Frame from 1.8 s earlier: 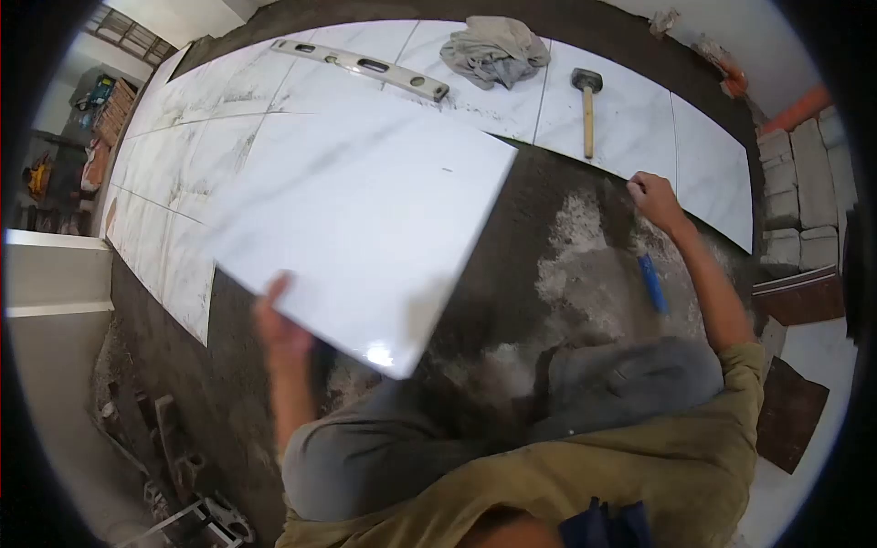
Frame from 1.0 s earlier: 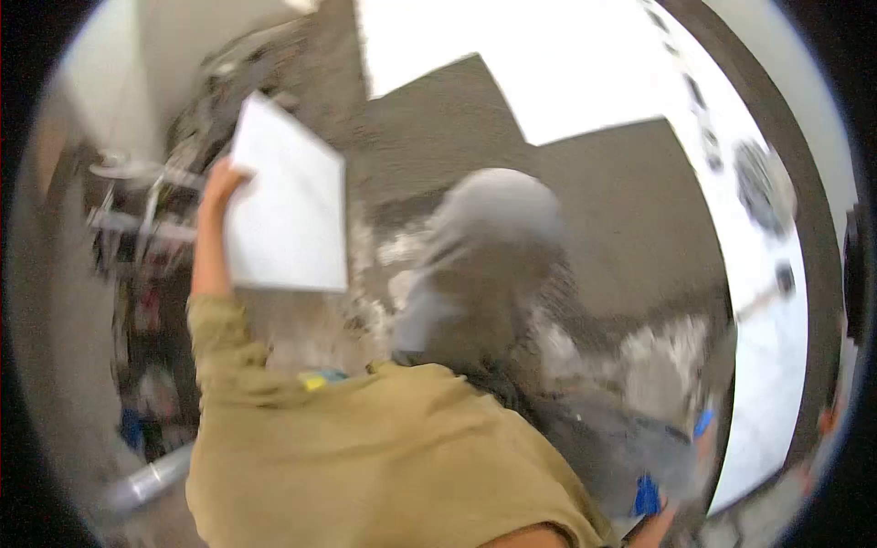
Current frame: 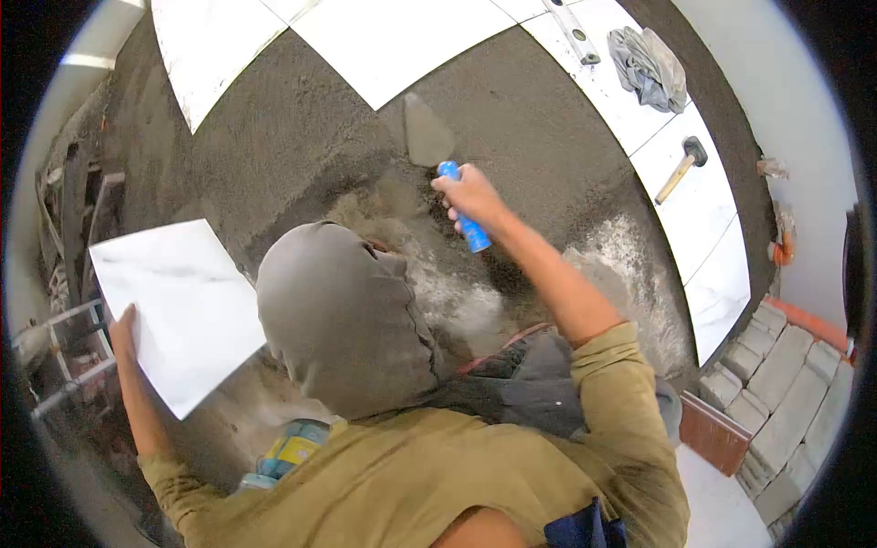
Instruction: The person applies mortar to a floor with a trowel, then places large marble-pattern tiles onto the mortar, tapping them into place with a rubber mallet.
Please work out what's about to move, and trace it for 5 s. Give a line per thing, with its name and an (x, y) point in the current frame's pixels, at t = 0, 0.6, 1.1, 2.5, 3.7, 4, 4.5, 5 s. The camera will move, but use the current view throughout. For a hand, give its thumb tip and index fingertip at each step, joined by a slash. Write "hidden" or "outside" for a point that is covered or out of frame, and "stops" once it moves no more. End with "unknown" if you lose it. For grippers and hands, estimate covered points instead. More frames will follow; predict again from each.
blue-handled trowel: (437, 155) (542, 218) (467, 206) (541, 146) (547, 113) (526, 64) (602, 164) (523, 59)
left hand: (130, 305)/(129, 303) (135, 316)/(141, 319) (135, 306)/(146, 315) (133, 313)/(138, 311) (134, 311)/(139, 310) (135, 313)/(140, 321) (138, 311)/(142, 318) (132, 307)/(139, 312)
right hand: (439, 185)/(449, 184) (516, 243)/(519, 259) (463, 243)/(477, 245) (519, 175)/(534, 186) (518, 126)/(517, 139) (499, 71)/(494, 84) (571, 166)/(564, 177) (495, 65)/(492, 78)

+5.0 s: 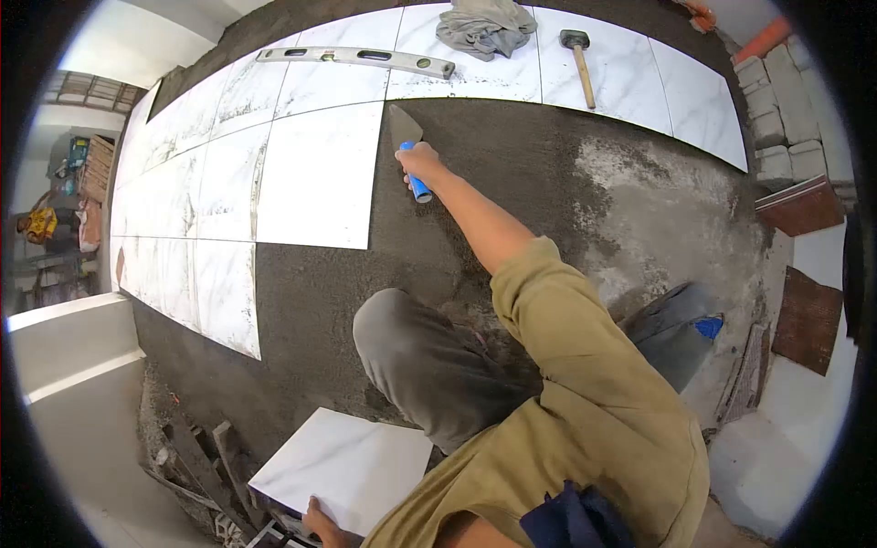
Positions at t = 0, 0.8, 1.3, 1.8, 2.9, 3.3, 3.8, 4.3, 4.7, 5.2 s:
blue-handled trowel: (406, 140) (563, 152) (548, 152) (541, 165) (475, 147) (438, 133) (441, 241) (447, 244) (493, 242) (521, 205)
left hand: (310, 497)/(318, 497) (317, 498)/(305, 511) (315, 500)/(321, 498) (312, 499)/(317, 498) (313, 498)/(311, 496) (314, 501)/(314, 501) stops
right hand: (399, 154)/(407, 162) (552, 163)/(555, 174) (574, 165)/(579, 153) (568, 178)/(576, 166) (502, 158)/(508, 146) (462, 142)/(470, 129) (472, 232)/(471, 217) (474, 227)/(470, 217) (526, 227)/(524, 213) (553, 211)/(554, 198)

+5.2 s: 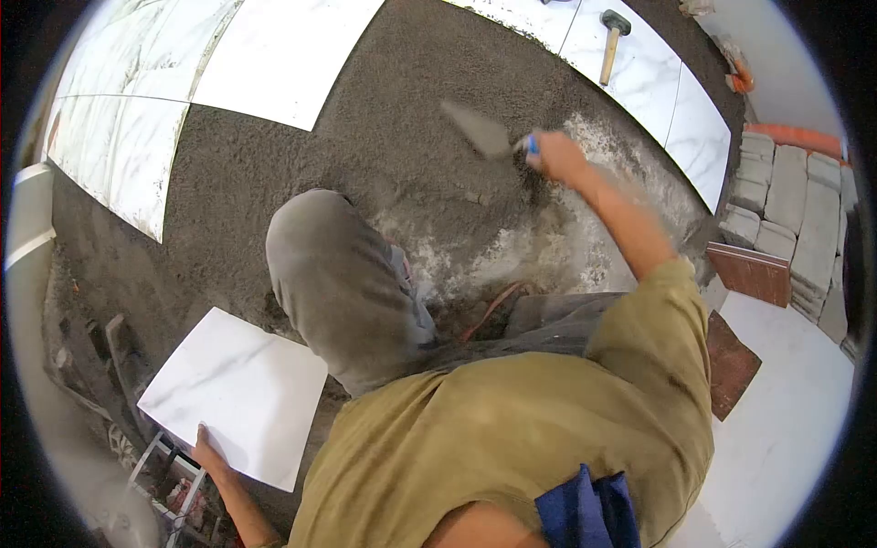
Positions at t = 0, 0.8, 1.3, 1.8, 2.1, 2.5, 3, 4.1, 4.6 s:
blue-handled trowel: (499, 138) (430, 130) (523, 119) (523, 145) (507, 182) (531, 165) (512, 190) (537, 67) (557, 77)
right hand: (530, 157)/(536, 146) (473, 116)/(458, 102) (567, 137)/(561, 124) (555, 167)/(558, 154) (543, 211)/(543, 198) (557, 197)/(557, 180) (546, 210)/(540, 195) (525, 71)/(518, 78) (576, 97)/(587, 89)

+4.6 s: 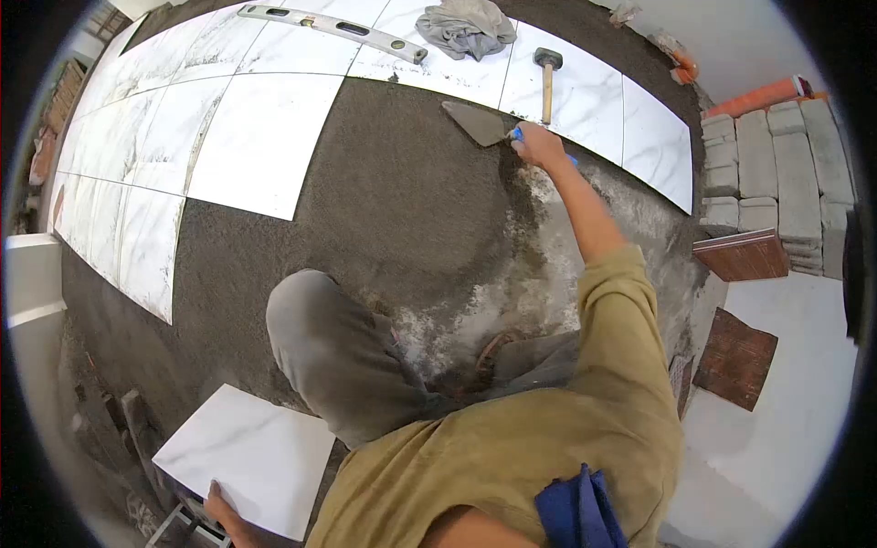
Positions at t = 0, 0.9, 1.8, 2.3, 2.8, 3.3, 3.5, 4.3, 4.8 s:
white marble-pattern tile: (248, 458) (247, 460) (248, 462) (247, 462) (247, 460) (247, 458) (246, 459) (220, 457) (123, 297)
blue-handled trowel: (495, 130) (480, 135) (444, 257) (460, 251) (465, 275) (469, 262) (499, 197) (593, 241) (559, 295)
left hand: (211, 482)/(217, 483) (211, 483)/(218, 483) (212, 483)/(216, 482) (209, 481)/(215, 481) (209, 481)/(214, 479) (210, 479)/(217, 478) (211, 479)/(217, 478) (182, 476)/(173, 466) (68, 330)/(62, 322)
right hand: (516, 145)/(525, 134) (504, 150)/(509, 139) (477, 250)/(478, 238) (489, 250)/(495, 240) (497, 281)/(498, 268) (498, 273)/(495, 262) (519, 225)/(521, 215) (595, 269)/(606, 261) (585, 266)/(592, 256)

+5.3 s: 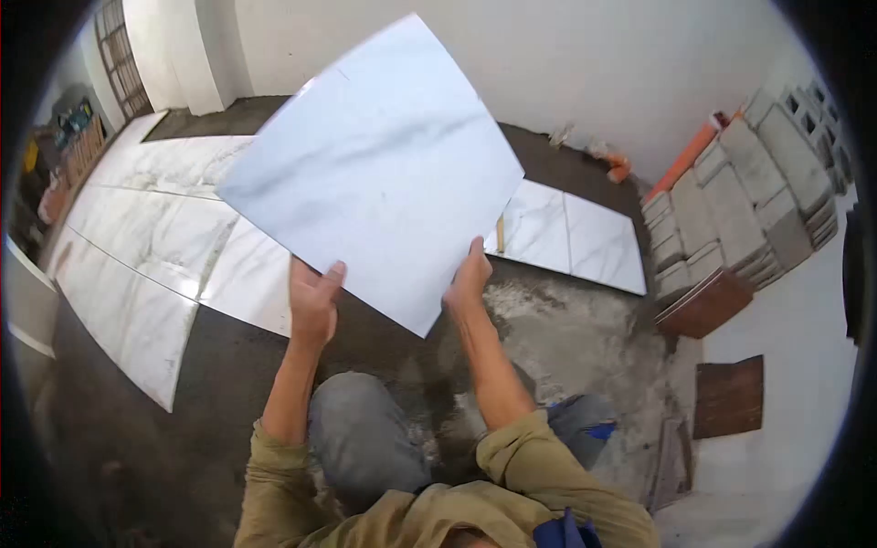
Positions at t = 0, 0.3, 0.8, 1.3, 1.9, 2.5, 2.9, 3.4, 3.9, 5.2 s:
white marble-pattern tile: (377, 178) (517, 219) (519, 228) (420, 226) (385, 302) (377, 296) (381, 297) stops
rubber mallet with wooden handle: (500, 233) (500, 233) (500, 233) (500, 233) (500, 233) (500, 233) (500, 233) (500, 233) (500, 233) (494, 207)
left hand: (335, 263)/(321, 230) (491, 343)/(495, 274) (528, 353)/(545, 294) (348, 296)/(347, 280) (347, 368)/(337, 359) (341, 355)/(340, 342) (328, 359)/(319, 346) (319, 348)/(307, 324) (322, 348)/(311, 324) (398, 260)/(386, 242)
right hand: (477, 239)/(462, 233) (456, 266)/(440, 273) (438, 261)/(413, 282) (491, 273)/(473, 263) (454, 312)/(448, 323) (444, 298)/(439, 311) (446, 299)/(448, 311) (452, 305)/(456, 312) (453, 311)/(456, 313) (486, 224)/(498, 224)

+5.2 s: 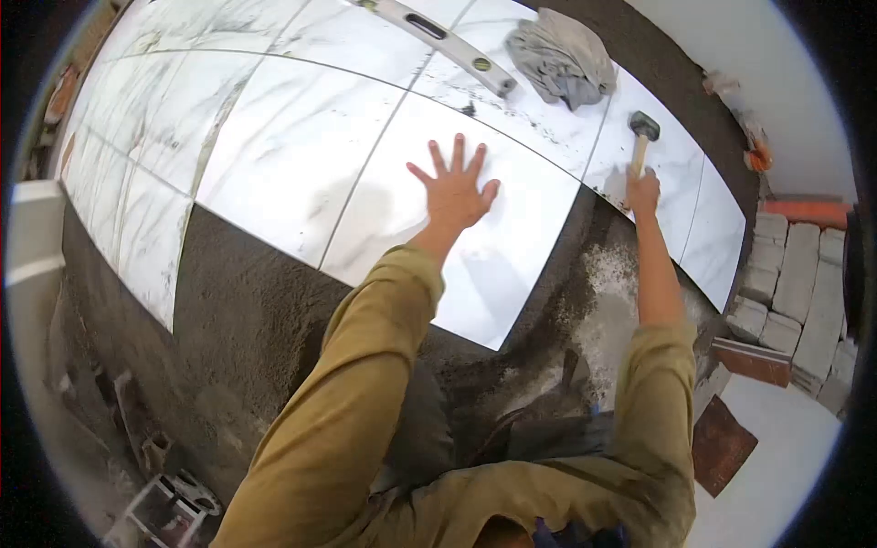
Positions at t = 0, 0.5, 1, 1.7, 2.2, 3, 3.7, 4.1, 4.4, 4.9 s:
rubber mallet with wooden handle: (640, 147) (597, 183) (541, 221) (532, 228) (522, 237) (489, 171) (523, 217) (524, 211) (528, 202) (533, 190)
left hand: (492, 183)/(480, 147) (494, 180)/(484, 147) (494, 177)/(484, 145) (491, 176)/(482, 144) (456, 176)/(431, 144) (454, 173)/(422, 141) (456, 175)/(423, 144) (447, 175)/(413, 143) (319, 212)/(334, 183) (248, 145)/(234, 139)
right hand: (621, 165)/(634, 169) (598, 217)/(599, 219) (553, 252)/(562, 256) (544, 258)/(550, 261) (538, 267)/(547, 270) (504, 200)/(509, 207) (529, 250)/(534, 258) (530, 252)/(534, 249) (539, 238)/(544, 240) (549, 216)/(562, 218)

